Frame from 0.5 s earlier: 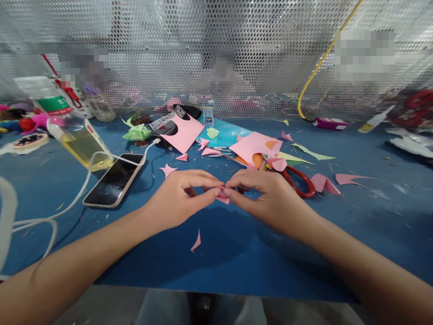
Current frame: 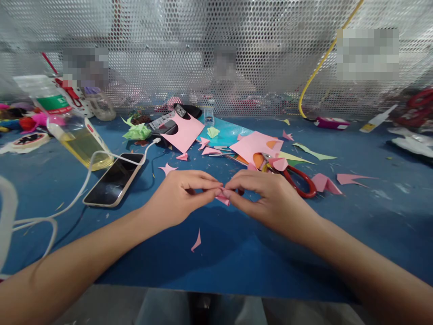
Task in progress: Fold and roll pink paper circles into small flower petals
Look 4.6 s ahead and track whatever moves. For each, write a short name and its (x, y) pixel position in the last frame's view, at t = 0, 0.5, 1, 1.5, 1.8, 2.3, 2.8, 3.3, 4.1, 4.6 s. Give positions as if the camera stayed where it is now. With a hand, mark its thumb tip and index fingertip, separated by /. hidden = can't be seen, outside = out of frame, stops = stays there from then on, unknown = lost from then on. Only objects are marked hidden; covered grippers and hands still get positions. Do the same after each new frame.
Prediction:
folded pink paper petal: (223, 196) (222, 195) (222, 201) (221, 204) (219, 206) (221, 201) (220, 200) (219, 204) (221, 192) (219, 184)
left hand: (219, 191)/(225, 191) (219, 189)/(223, 192) (224, 195)/(221, 197) (224, 205)/(216, 205) (220, 197)/(218, 201) (218, 196)/(221, 190) (214, 194)/(221, 193) (222, 204)/(218, 201) (219, 197)/(224, 188) (223, 193)/(221, 186)
right hand: (227, 192)/(225, 197) (229, 192)/(225, 197) (228, 195)/(226, 201) (223, 201)/(223, 207) (225, 199)/(226, 206) (223, 199)/(226, 201) (224, 197)/(224, 202) (223, 201)/(221, 207) (230, 187)/(227, 193) (224, 188)/(218, 191)

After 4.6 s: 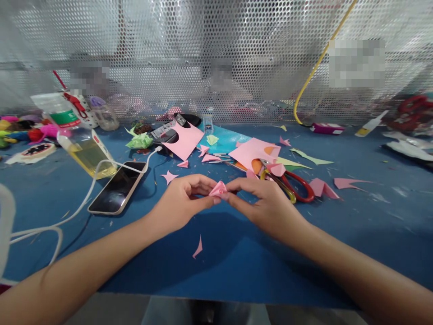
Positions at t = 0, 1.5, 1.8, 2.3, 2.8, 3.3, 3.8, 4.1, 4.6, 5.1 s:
folded pink paper petal: (219, 190) (222, 190) (221, 191) (221, 192) (220, 190) (217, 187) (211, 196) (211, 197) (215, 199) (215, 204)
left hand: (223, 199)/(221, 192) (223, 196)/(222, 198) (220, 197)/(220, 202) (220, 196)/(222, 198) (222, 195)/(223, 195) (218, 189)/(218, 183) (209, 199)/(211, 195) (212, 201)/(214, 197) (212, 202)/(214, 203) (215, 196)/(217, 201)
right hand: (224, 194)/(219, 197) (225, 190)/(217, 196) (221, 193)/(220, 196) (222, 191)/(216, 193) (224, 191)/(224, 195) (222, 186)/(220, 177) (244, 160)/(244, 162) (228, 189)/(229, 188) (216, 208)/(213, 206) (221, 195)/(222, 201)

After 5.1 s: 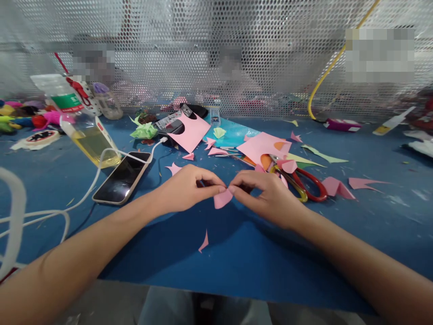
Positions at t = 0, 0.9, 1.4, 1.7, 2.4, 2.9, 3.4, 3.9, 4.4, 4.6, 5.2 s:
folded pink paper petal: (223, 198) (219, 213) (219, 217) stops
left hand: (223, 189)/(224, 195) (218, 203)/(218, 206) (222, 209)/(218, 206) (223, 207)/(218, 209) (219, 211)/(214, 216) (220, 211)/(218, 214) (213, 209)/(215, 214) (213, 211)/(215, 213) (214, 211)/(215, 213) stops
right hand: (230, 189)/(229, 195) (246, 185)/(245, 188) (253, 192)/(242, 195) (246, 205)/(236, 212) (229, 206)/(227, 211) (229, 207)/(225, 210) (227, 206)/(225, 210) (227, 204)/(227, 212) (223, 209)/(223, 212) stops

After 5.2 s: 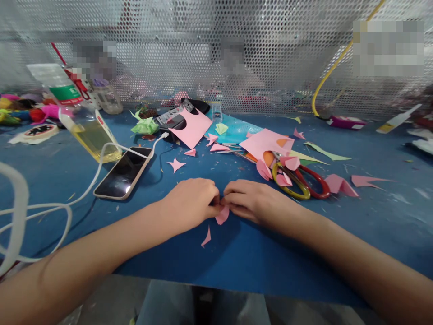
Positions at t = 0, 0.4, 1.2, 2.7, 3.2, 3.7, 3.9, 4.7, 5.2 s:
folded pink paper petal: (223, 213) (222, 214) (222, 214) (232, 193) stops
left hand: (220, 207)/(215, 210) (214, 210)/(216, 215) (222, 208)/(217, 208) (229, 184)/(228, 188) (232, 186)/(232, 190) (234, 190)/(233, 193) (233, 189)/(232, 194) (235, 186)/(234, 190) (234, 187)/(237, 188)
right hand: (227, 208)/(226, 209) (231, 212)/(232, 215) (236, 202)/(238, 207) (238, 181)/(239, 186) (236, 186)/(233, 187) (234, 186)/(231, 191) (235, 186)/(231, 190) (238, 183)/(237, 186) (237, 188)/(237, 190)

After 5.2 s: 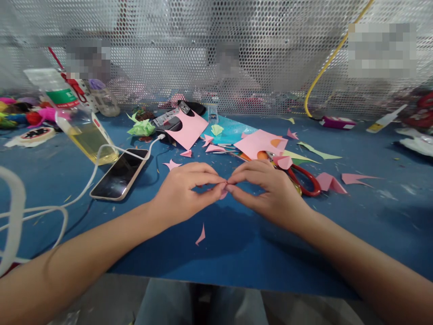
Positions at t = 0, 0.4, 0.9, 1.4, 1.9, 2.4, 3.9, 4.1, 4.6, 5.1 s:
right hand: (229, 187)/(229, 188) (232, 183)/(232, 188) (234, 189)/(237, 193) (234, 192)/(237, 195) (234, 187)/(236, 191) stops

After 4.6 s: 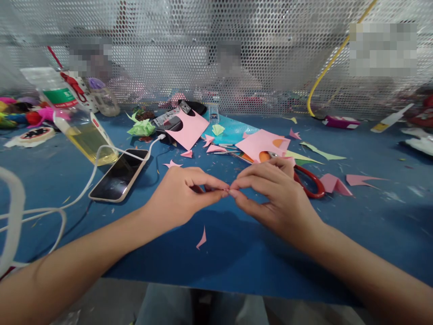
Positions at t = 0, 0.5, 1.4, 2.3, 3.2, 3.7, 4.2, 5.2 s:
folded pink paper petal: (228, 190) (229, 189) (226, 183) (223, 179) (229, 183) (230, 194) (232, 207) (230, 194)
left hand: (226, 192)/(230, 188) (229, 191)/(227, 187) (227, 187)/(224, 183) (216, 175)/(223, 171) (221, 184)/(233, 179) (230, 195)/(231, 195) (235, 211)/(223, 202) (227, 194)/(231, 197)
right hand: (233, 188)/(235, 193) (234, 188)/(236, 192) (233, 186)/(232, 180) (227, 190)/(226, 187) (240, 185)/(236, 175) (238, 191)/(233, 191) (234, 201)/(231, 204) (235, 190)/(234, 194)

